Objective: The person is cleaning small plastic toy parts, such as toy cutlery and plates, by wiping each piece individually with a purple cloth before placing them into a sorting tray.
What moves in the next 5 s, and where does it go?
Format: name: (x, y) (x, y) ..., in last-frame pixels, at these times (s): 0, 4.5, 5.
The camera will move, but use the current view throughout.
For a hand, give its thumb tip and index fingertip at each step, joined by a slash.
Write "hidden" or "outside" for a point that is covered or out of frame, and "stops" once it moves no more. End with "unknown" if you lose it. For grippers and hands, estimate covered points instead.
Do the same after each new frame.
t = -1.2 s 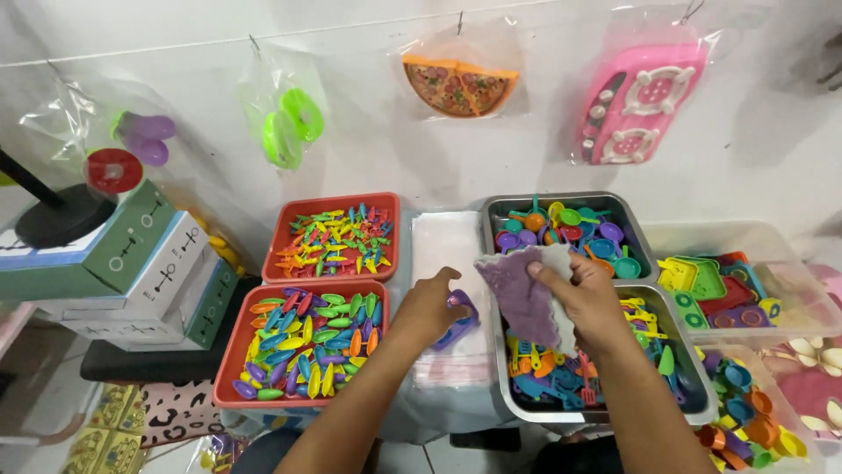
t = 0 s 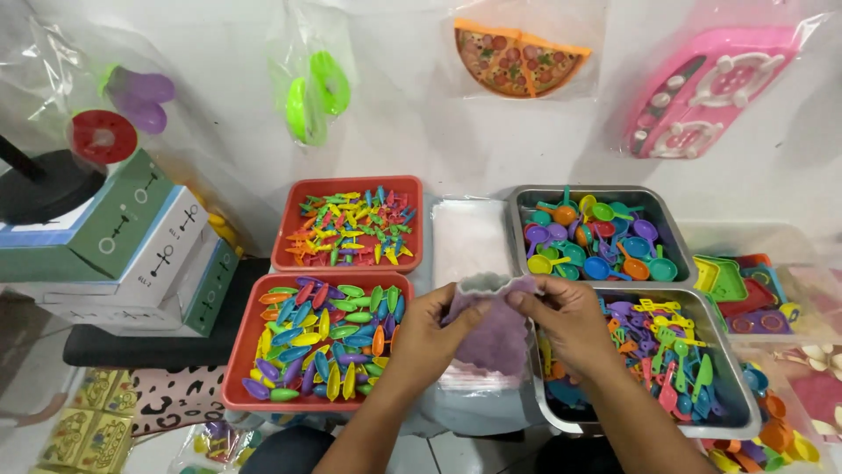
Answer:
purple cloth: (492, 325) (415, 278) (434, 304)
green toy pot: hidden (726, 392) (593, 299)
left hand: (483, 312)/(485, 309) (400, 279)/(392, 259) (424, 307)/(435, 303)
right hand: (514, 302)/(508, 291) (721, 406)/(726, 381) (584, 322)/(588, 279)

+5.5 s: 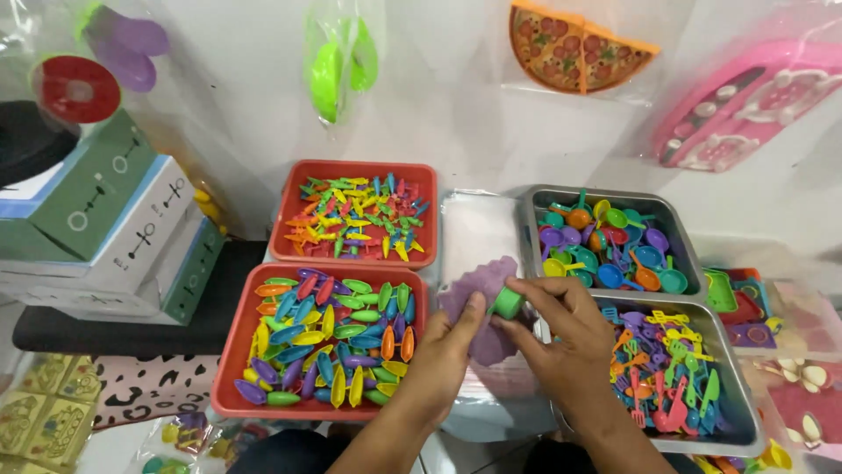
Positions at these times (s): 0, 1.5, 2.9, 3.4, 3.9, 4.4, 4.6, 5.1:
purple cloth: (482, 305) (473, 285) (508, 316) (505, 308) (500, 299) (514, 311) (499, 303) (507, 333)
green toy pot: (507, 303) (564, 296) (541, 298) (531, 296) (532, 312) (554, 293) (535, 312) (532, 309)
left hand: (472, 301)/(493, 307) (459, 291)/(478, 299) (485, 306)/(514, 316) (484, 304)/(511, 313) (488, 311)/(507, 336) (505, 321)/(518, 345) (482, 305)/(506, 314) (476, 294)/(513, 293)
right hand: (498, 322)/(511, 278) (552, 324)/(571, 285) (526, 331)/(539, 287) (521, 323)/(539, 279) (517, 332)/(535, 285) (537, 314)/(554, 274) (522, 334)/(530, 288) (537, 340)/(540, 289)

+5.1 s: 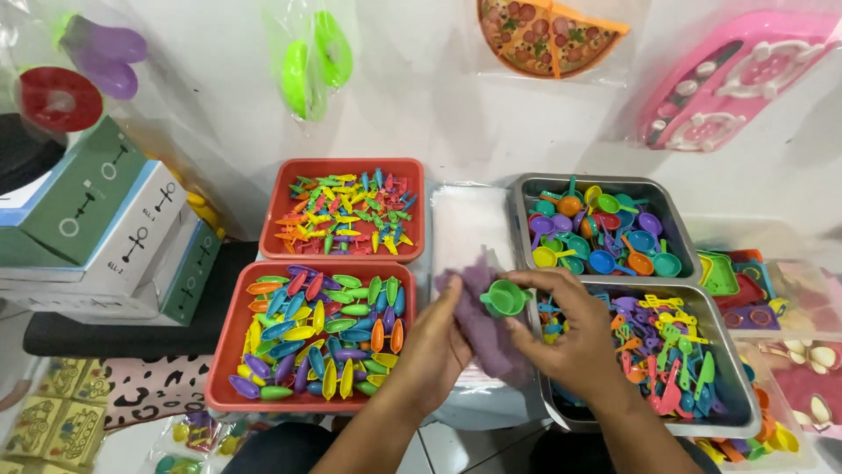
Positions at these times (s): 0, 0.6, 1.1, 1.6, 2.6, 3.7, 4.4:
purple cloth: (483, 323) (466, 297) (476, 299) (464, 309) (480, 322) (484, 299) (477, 281)
green toy pot: (505, 298) (551, 285) (557, 301) (573, 302) (500, 286) (513, 294) (515, 298)
left hand: (451, 285)/(489, 283) (459, 282)/(465, 317) (481, 298)/(473, 320) (471, 293)/(461, 298) (491, 310)/(493, 305) (489, 310)/(508, 299) (458, 292)/(475, 307)
right hand: (511, 327)/(512, 277) (520, 312)/(548, 284) (509, 311)/(551, 313) (534, 302)/(562, 300) (495, 317)/(512, 275) (512, 319)/(518, 277) (509, 327)/(518, 272)

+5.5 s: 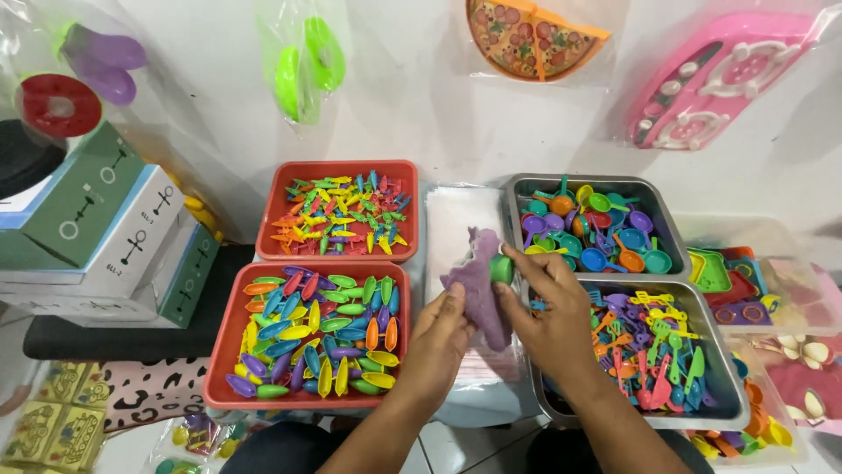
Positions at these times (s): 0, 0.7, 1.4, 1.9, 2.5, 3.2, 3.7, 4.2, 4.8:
purple cloth: (480, 286) (471, 285) (381, 242) (390, 242) (397, 248) (441, 266) (436, 265) (436, 268) (466, 284)
purple toy stove: hidden hidden (465, 308) (461, 304) (458, 214) stops
green toy pot: (501, 270) (499, 281) (479, 274) (472, 251) stops
teal toy frying pan: hidden hidden hidden hidden hidden hidden hidden (609, 201) (500, 266)
left hand: (454, 291)/(488, 285) (444, 280)/(471, 278) (351, 239)/(369, 228) (367, 234)/(378, 231) (375, 240)/(383, 229) (430, 262)/(442, 256) (427, 259)/(438, 250) (426, 261)/(448, 256) (440, 295)/(481, 275)
right hand: (498, 296)/(501, 251) (493, 313)/(500, 256) (490, 293)/(471, 259) (471, 331)/(454, 288) (461, 231)/(465, 187) (592, 225)/(579, 217) (578, 247)/(573, 235) (601, 214)/(608, 213) (508, 293)/(504, 290)

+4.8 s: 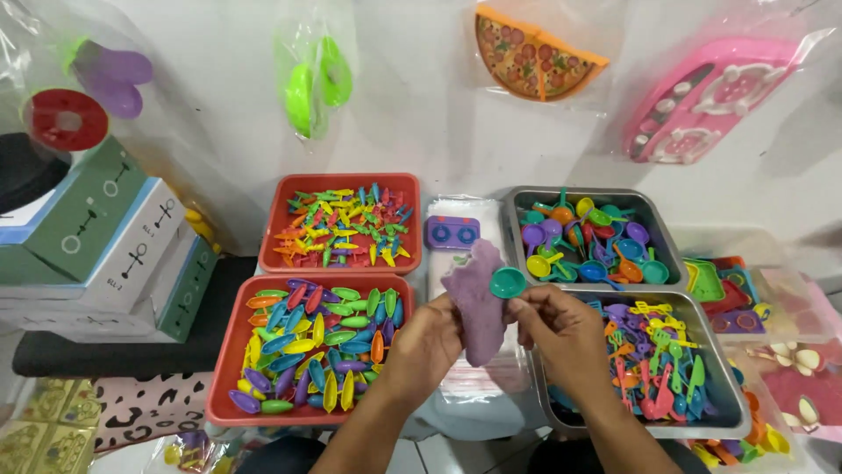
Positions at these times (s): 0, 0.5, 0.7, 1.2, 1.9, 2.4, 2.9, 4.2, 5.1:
purple cloth: (476, 300) (495, 309) (497, 314) (501, 317) (468, 303) (477, 302) (495, 341) (496, 345) (482, 330)
teal toy frying pan: (508, 282) (510, 294) (505, 299) (503, 312) (483, 297) (482, 295) (500, 321) hidden (489, 293)
left hand: (451, 310)/(491, 291) (477, 340)/(499, 314) (494, 333)/(499, 313) (489, 335)/(502, 306) (479, 314)/(483, 303) (482, 318)/(488, 305) (484, 333)/(487, 311) (490, 342)/(506, 318) (479, 311)/(488, 306)
right hand: (516, 308)/(512, 305) (532, 316)/(528, 316) (529, 322)/(527, 323) (531, 334)/(528, 335) (509, 345)/(502, 326) (511, 328)/(500, 315) (527, 338)/(518, 333) (523, 339)/(513, 335) (513, 329)/(507, 320)

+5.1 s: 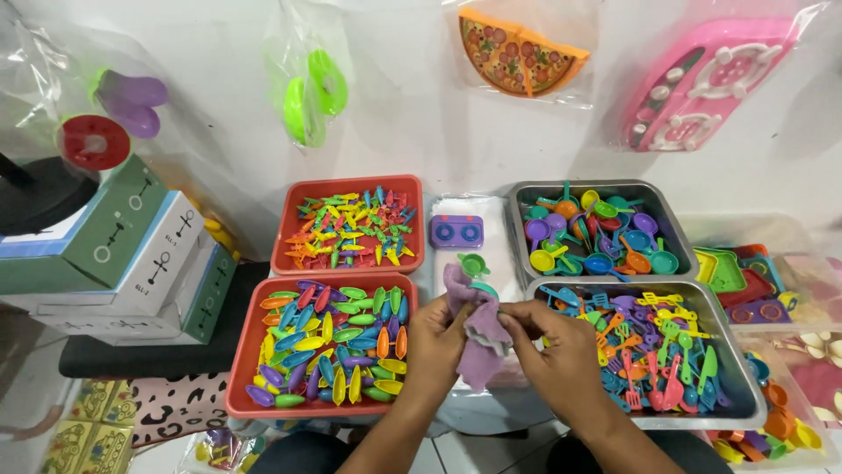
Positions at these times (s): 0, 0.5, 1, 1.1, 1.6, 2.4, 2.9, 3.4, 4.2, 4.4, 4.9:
purple cloth: (478, 327) (489, 323) (497, 317) (497, 313) (508, 339) (429, 289) (423, 258) (439, 265) (449, 272) stops
teal toy frying pan: (484, 290) (510, 309) (522, 298) (523, 305) (525, 303) (506, 314) (494, 288) stops
left hand: (475, 308)/(484, 302) (487, 327)/(494, 321) (492, 319)/(479, 284) (491, 316)/(475, 282) (503, 332)/(505, 315) (357, 254)/(425, 253) (404, 269)/(407, 266) (426, 268)/(424, 261) (421, 277)/(433, 262) stops
right hand: (503, 323)/(498, 315) (513, 326)/(509, 302) (529, 317)/(525, 296) (531, 315)/(527, 293) (531, 313)/(530, 300) (515, 311)/(514, 305) (599, 277)/(600, 255) (600, 315)/(601, 302) (682, 309)/(673, 292) (653, 330)/(643, 300) (638, 313)/(646, 305)

